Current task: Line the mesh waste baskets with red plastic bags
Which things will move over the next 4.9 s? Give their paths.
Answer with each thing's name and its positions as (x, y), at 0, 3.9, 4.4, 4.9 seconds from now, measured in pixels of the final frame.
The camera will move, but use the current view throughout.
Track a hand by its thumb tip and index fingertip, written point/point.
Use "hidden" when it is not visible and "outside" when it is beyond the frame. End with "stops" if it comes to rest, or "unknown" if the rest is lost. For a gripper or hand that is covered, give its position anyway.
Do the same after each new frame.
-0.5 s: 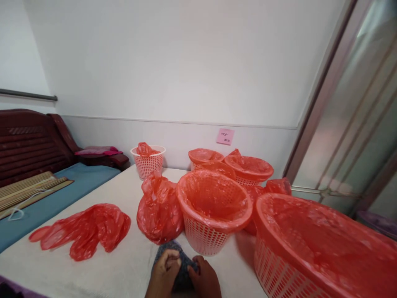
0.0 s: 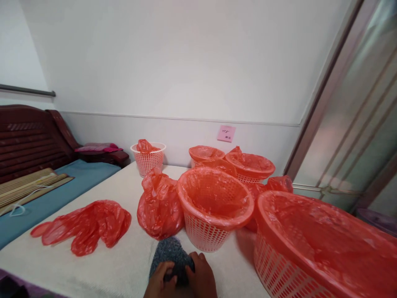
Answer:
white mesh basket holding a crumpled red bag: (149, 158) (135, 190) (132, 204) (130, 222)
dark gray knitted cloth: (171, 260) hidden hidden (184, 265)
left hand: (180, 270)/(176, 264) (122, 212)/(124, 211) (117, 227)/(118, 223) (111, 250)/(114, 242)

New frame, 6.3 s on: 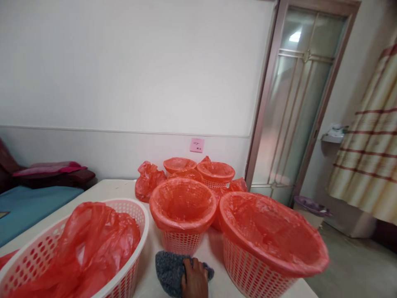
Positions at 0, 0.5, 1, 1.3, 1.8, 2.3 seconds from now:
pink mesh basket lined with red bag: (183, 214) (183, 214) (183, 214) (184, 215) (188, 210) (188, 207)
dark gray knitted cloth: (176, 272) (177, 273) (188, 274) (185, 268) stops
right hand: (189, 276)/(183, 264) (193, 287)/(187, 276) (188, 266)/(186, 265) (188, 259)/(192, 254) (194, 251)/(201, 240) (195, 246)/(202, 236)

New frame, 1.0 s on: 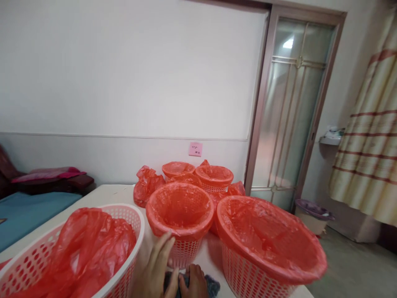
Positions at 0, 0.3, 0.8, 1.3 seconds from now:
pink mesh basket lined with red bag: (180, 222) (181, 220) (185, 215) (185, 212)
left hand: (170, 266)/(173, 239) (176, 236)/(178, 228) (186, 226)/(188, 227) (188, 219)/(189, 220)
right hand: (186, 275)/(184, 274) (186, 267)/(191, 261) (192, 259)/(199, 247) (193, 253)/(200, 243)

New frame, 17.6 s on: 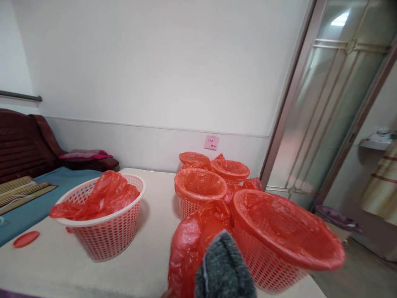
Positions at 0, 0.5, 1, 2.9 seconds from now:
dark gray knitted cloth: hidden hidden (163, 275) (148, 252)
puffed-up red plastic bag: hidden hidden (205, 247) (205, 239)

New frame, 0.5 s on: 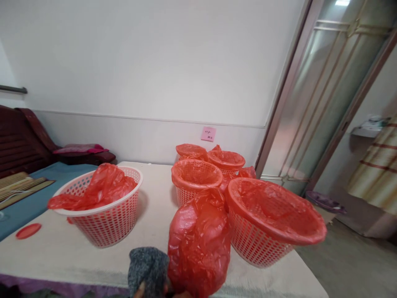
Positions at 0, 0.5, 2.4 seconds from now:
dark gray knitted cloth: hidden (162, 257) (148, 237)

